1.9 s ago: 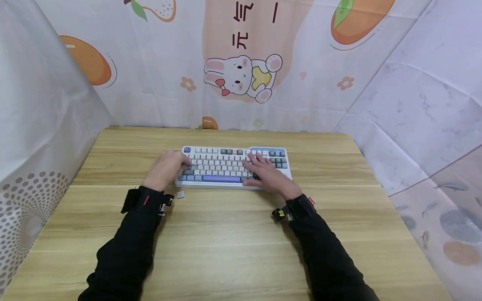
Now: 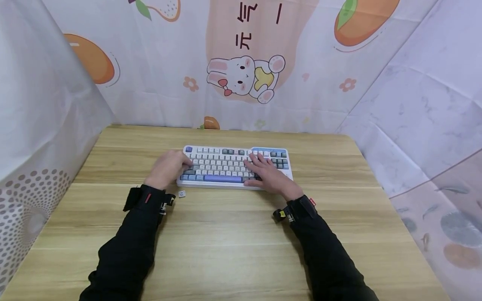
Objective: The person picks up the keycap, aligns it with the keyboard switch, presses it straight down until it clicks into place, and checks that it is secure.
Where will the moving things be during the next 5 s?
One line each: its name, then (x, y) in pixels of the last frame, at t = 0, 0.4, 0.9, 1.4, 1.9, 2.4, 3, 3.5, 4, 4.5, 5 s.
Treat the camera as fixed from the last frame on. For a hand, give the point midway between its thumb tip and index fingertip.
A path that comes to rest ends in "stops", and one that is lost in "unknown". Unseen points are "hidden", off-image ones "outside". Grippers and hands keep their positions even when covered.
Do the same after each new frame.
small white keycap: (182, 194) (182, 194) (182, 194) (182, 194) hidden hidden (185, 192) (193, 167) (188, 156) (196, 165) (196, 167)
left hand: (193, 167) (193, 168) (199, 171) (194, 182) (191, 197) (189, 199) (192, 197) (202, 169) (199, 162) (201, 168) (202, 168)

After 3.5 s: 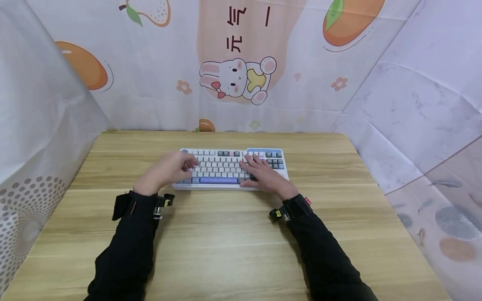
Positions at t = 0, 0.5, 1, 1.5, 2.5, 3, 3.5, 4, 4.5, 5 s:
small white keycap: (188, 169) (183, 158) (191, 168) (192, 169) (192, 167) hidden hidden hidden hidden hidden

